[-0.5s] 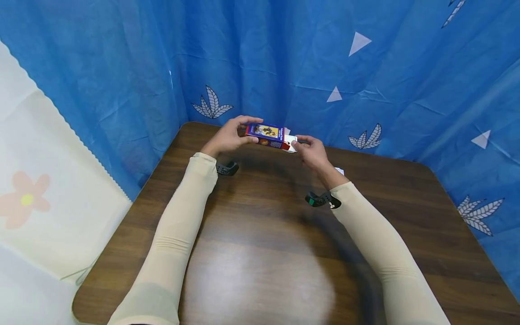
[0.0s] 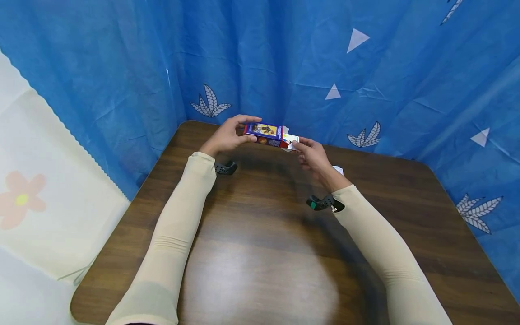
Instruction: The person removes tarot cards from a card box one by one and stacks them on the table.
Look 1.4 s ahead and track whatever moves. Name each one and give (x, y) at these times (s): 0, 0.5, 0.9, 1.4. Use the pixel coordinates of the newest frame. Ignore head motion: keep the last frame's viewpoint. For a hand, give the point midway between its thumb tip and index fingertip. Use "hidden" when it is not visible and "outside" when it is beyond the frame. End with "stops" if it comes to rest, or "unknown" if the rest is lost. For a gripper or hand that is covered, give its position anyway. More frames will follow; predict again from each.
right hand: (295, 138) (311, 136) (311, 134) unknown

